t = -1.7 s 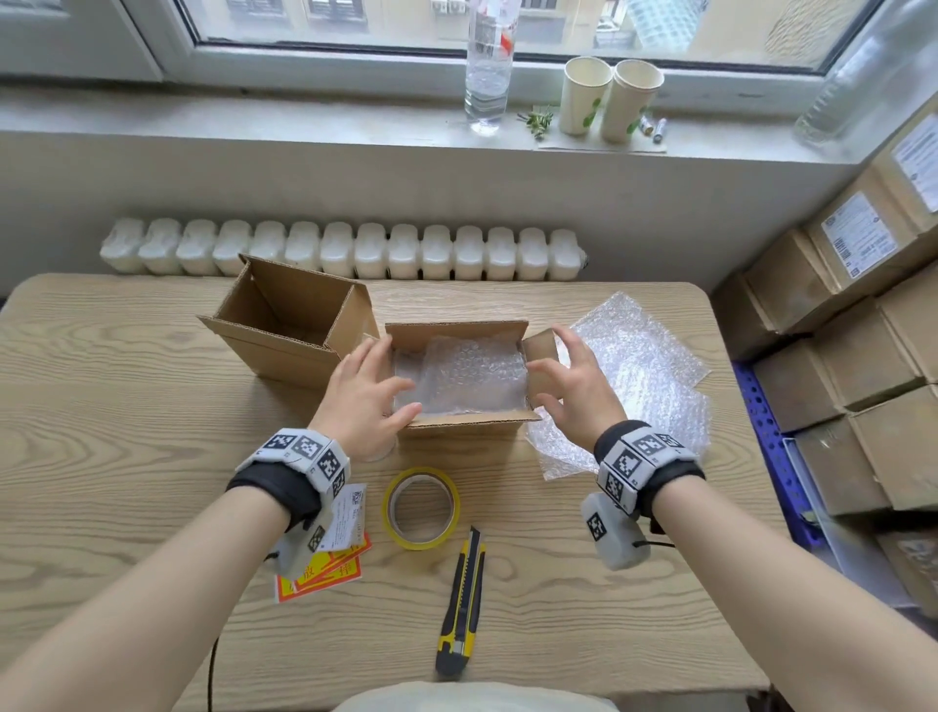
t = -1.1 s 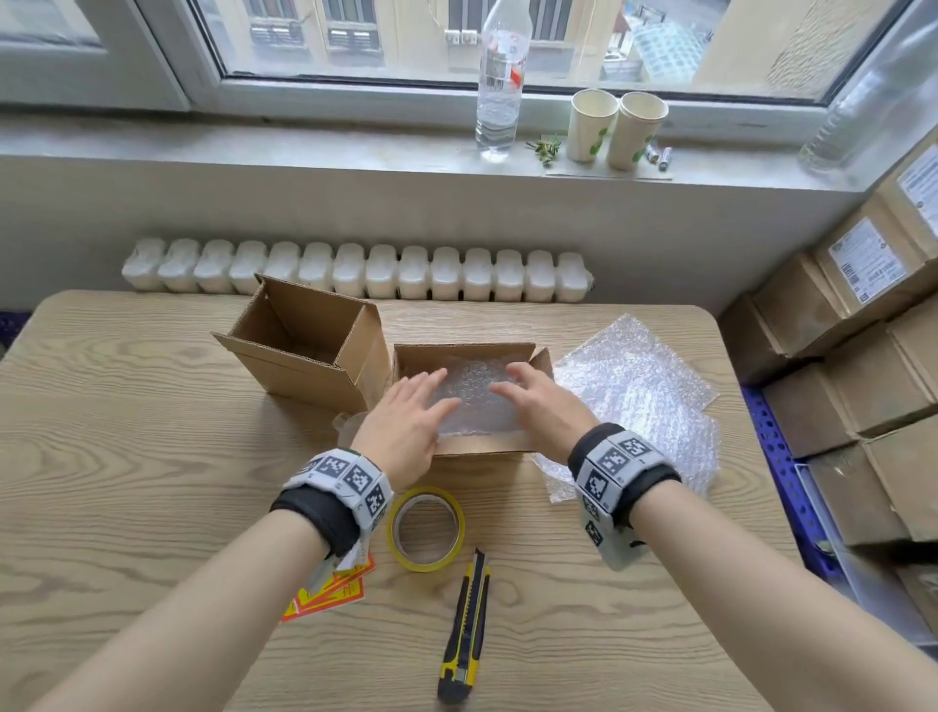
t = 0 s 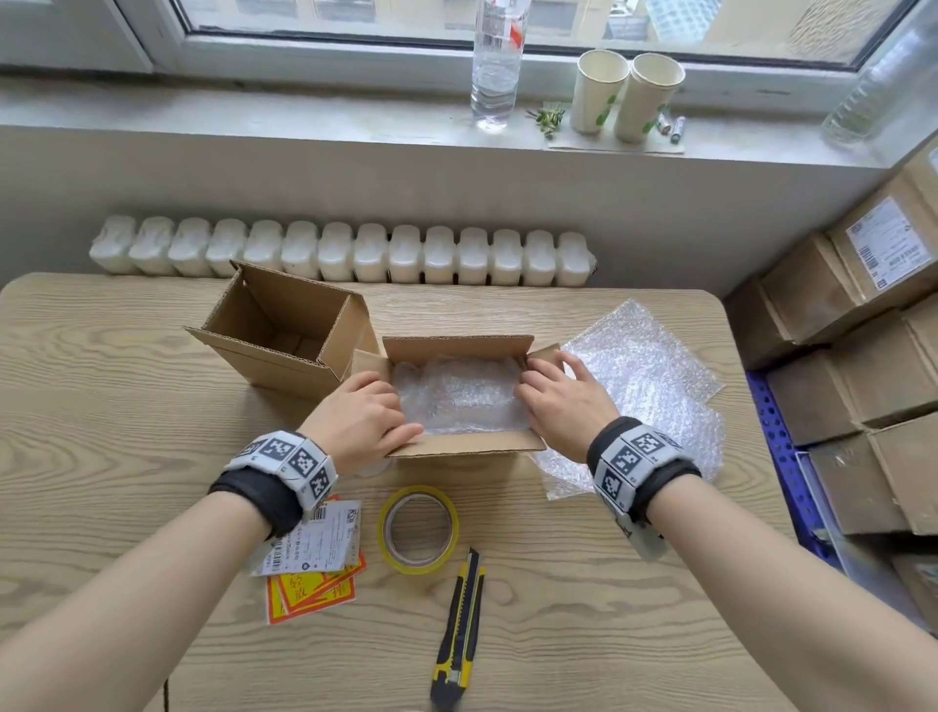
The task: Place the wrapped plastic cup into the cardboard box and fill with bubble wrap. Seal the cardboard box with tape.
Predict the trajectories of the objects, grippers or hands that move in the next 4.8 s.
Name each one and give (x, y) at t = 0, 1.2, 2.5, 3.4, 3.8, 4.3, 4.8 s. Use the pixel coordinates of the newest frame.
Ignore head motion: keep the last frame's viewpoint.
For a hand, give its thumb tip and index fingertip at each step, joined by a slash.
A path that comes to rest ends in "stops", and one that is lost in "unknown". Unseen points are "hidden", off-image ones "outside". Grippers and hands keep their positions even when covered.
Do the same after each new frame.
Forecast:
small cardboard box: (460, 399) (458, 401) (454, 401) (456, 409) (456, 419) stops
left hand: (426, 423)/(390, 445) (417, 434)/(412, 435) (404, 450)/(415, 403) (413, 432)/(431, 400) (418, 568)/(404, 556) (401, 565)/(411, 556) (406, 556)/(413, 543)
right hand: (540, 411)/(533, 402) (501, 427)/(509, 421) (500, 453)/(487, 406) (500, 432)/(482, 393) (469, 511)/(445, 480) (469, 549)/(447, 506) (444, 551)/(453, 519)

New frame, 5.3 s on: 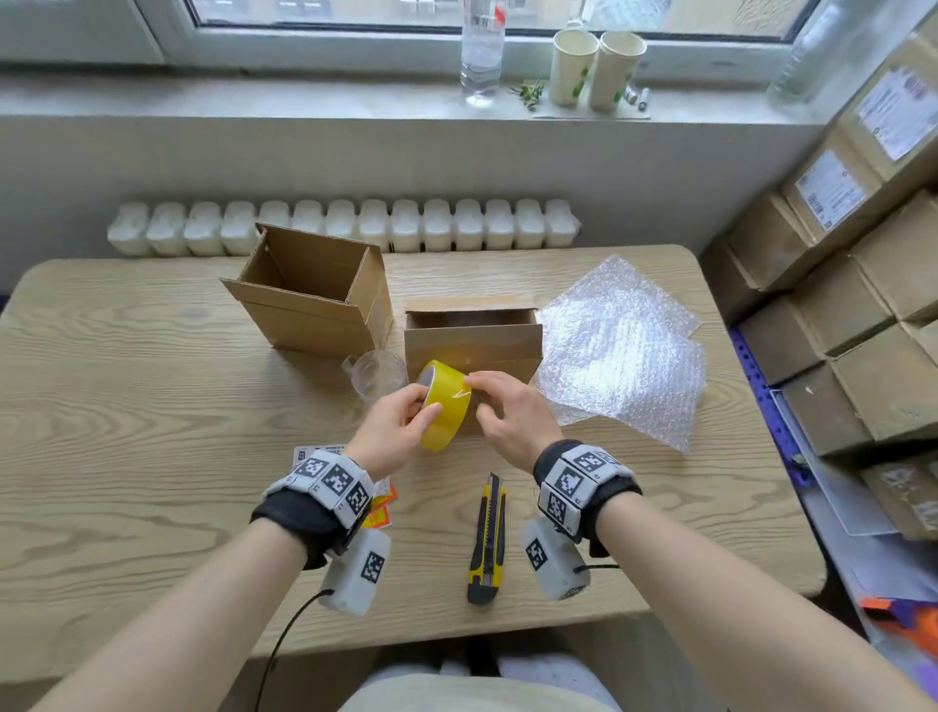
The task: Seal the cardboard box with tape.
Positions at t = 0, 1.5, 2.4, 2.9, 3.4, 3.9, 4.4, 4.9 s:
small cardboard box: (473, 341) (465, 356) (477, 393) (478, 395) (492, 406) stops
yellow tape roll: (443, 404) (414, 416) (408, 446) (445, 389) (465, 382) (457, 393) (465, 396) (454, 388)
left hand: (440, 404)/(447, 402) (414, 396)/(418, 410) (409, 424)/(410, 437) (447, 373)/(450, 381) (494, 378)/(478, 381) (499, 409)/(478, 392) (496, 405)/(481, 357) (492, 415)/(483, 361)
right hand: (478, 404)/(462, 380) (489, 386)/(467, 321) (506, 401)/(487, 376) (505, 393)/(494, 398) (508, 371)/(500, 378) (506, 384)/(505, 375) (507, 381)/(501, 372) (497, 380)/(500, 388)

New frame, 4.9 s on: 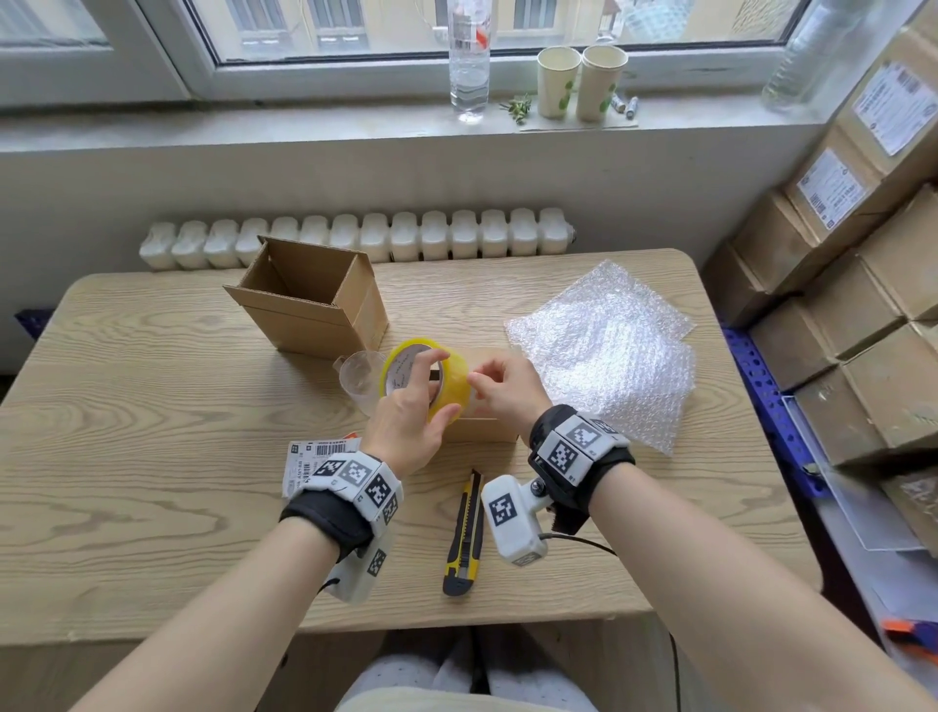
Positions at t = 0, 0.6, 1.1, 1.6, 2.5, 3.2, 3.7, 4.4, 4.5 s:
yellow tape roll: (425, 382) (436, 379) (443, 370) (465, 364) (493, 339) (438, 362) (464, 365) stops
left hand: (458, 407)/(447, 355) (459, 388)/(454, 346) (465, 372)/(452, 327) (440, 387)/(452, 345) (480, 331)/(472, 322) (412, 376)/(411, 334) (437, 374)/(436, 337) (430, 381)/(436, 342) (431, 379)/(436, 340)
right hand: (466, 375)/(467, 381) (469, 373)/(495, 351) (485, 353)/(489, 357) (516, 363)/(518, 367) (516, 374)/(524, 372) (534, 373)/(534, 375) (546, 384)/(540, 384) (543, 381)/(533, 362) (521, 392)/(512, 355)

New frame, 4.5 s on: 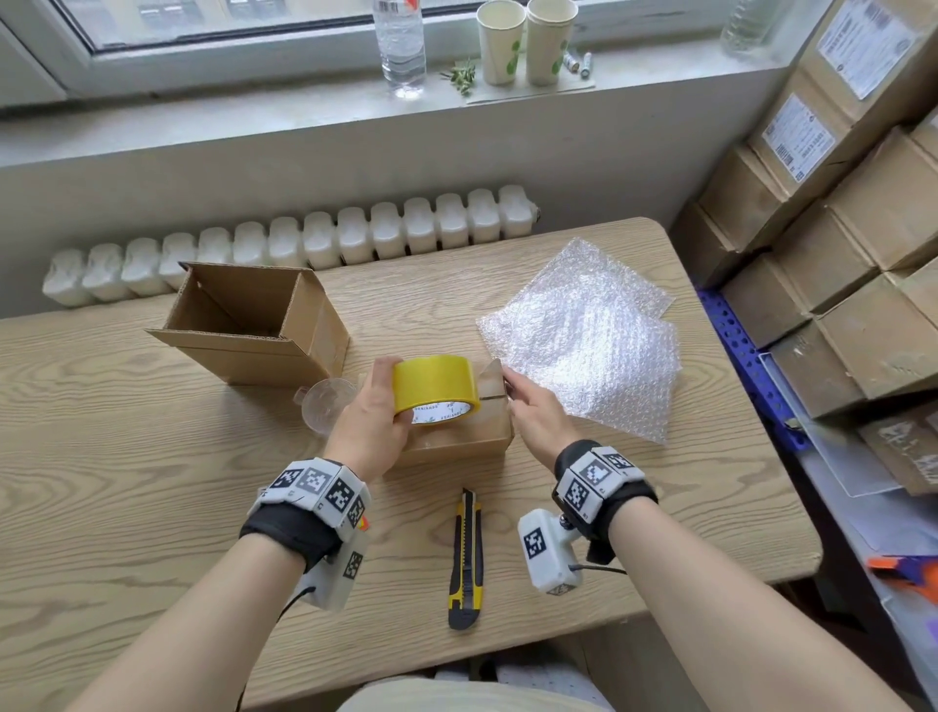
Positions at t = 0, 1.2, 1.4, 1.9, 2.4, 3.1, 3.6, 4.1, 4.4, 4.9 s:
small cardboard box: (451, 418) (430, 413) (427, 411) (423, 411) (418, 408) (429, 417) (452, 436) (463, 441) (463, 439) (465, 431)
yellow tape roll: (435, 388) (350, 395) (354, 396) (342, 402) (310, 400) (321, 413) (351, 444) (362, 454) (369, 448) (362, 458)
left hand: (405, 410)/(404, 364) (390, 376)/(362, 391) (394, 378)/(360, 391) (369, 379)/(339, 397) (354, 379)/(318, 392) (337, 392)/(340, 391) (368, 421)/(353, 428) (379, 434)/(357, 444) (386, 431)/(361, 442) (379, 435)/(370, 436)
right hand: (505, 406)/(490, 365) (472, 447)/(463, 356) (471, 447)/(462, 354) (424, 450)/(432, 356) (421, 446)/(433, 355) (402, 463)/(405, 367) (434, 490)/(424, 393) (444, 495)/(427, 398) (442, 485)/(425, 389) (423, 489)/(445, 392)

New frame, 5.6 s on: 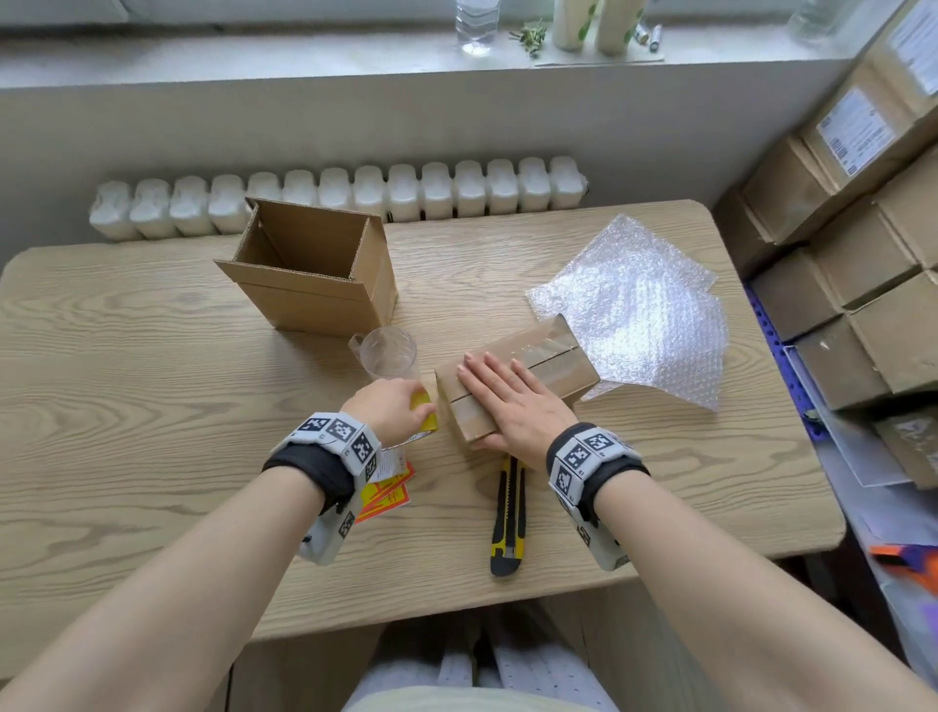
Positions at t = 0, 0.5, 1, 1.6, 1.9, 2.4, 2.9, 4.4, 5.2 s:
yellow tape roll: (416, 414) (403, 425) (402, 433) (396, 433) (396, 436) (398, 435) (410, 433) (380, 458) (365, 455)
yellow and black utility knife: (509, 514) (509, 514) (506, 511) (484, 533) (473, 468) (453, 446) (442, 436) (468, 421) (462, 496)
left hand: (433, 402)/(425, 395) (438, 409)/(429, 395) (434, 415)/(430, 398) (428, 393)/(425, 393) (423, 388)/(421, 394) (422, 390)/(424, 395) (426, 392)/(427, 397) (413, 454)/(407, 418) (395, 448)/(386, 415)
right hand: (473, 438)/(461, 364) (516, 453)/(526, 412) (493, 509)/(529, 484) (466, 542)/(480, 525) (455, 465)/(471, 459) (441, 441)/(458, 439) (446, 453)/(453, 441) (444, 431)/(472, 419) (464, 509)/(472, 479)

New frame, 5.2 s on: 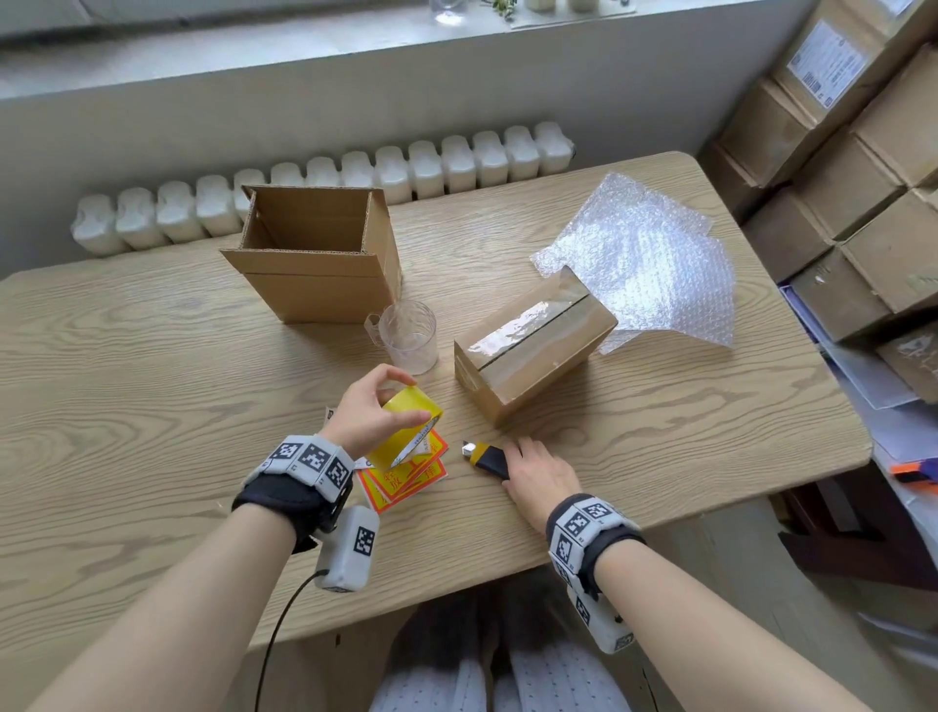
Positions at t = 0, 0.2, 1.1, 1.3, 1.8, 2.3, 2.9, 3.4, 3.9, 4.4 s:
small cardboard box: (533, 344) (533, 344) (521, 328) (518, 326) (528, 315) (545, 307) stops
yellow tape roll: (402, 427) (405, 428) (407, 425) (419, 421) (447, 418) (481, 405) (491, 392) (478, 414) (466, 391) (462, 388)
yellow and black utility knife: (498, 464) (487, 462) (522, 472) stops
left hand: (431, 416)/(417, 386) (437, 416)/(422, 385) (442, 411)/(423, 382) (454, 409)/(436, 378) (482, 413)/(465, 378) (520, 399)/(504, 353) (511, 378)/(503, 393) (503, 382)/(463, 413) (496, 356)/(447, 379) (493, 352)/(457, 385)
right hand: (503, 474)/(506, 444) (493, 461)/(499, 462) (533, 419)/(482, 393) (548, 409)/(507, 356) (586, 364)/(541, 322) (499, 359)/(503, 362) (531, 347)/(537, 354) (569, 355)/(577, 357) (593, 343)/(608, 350) (580, 345)/(604, 350)

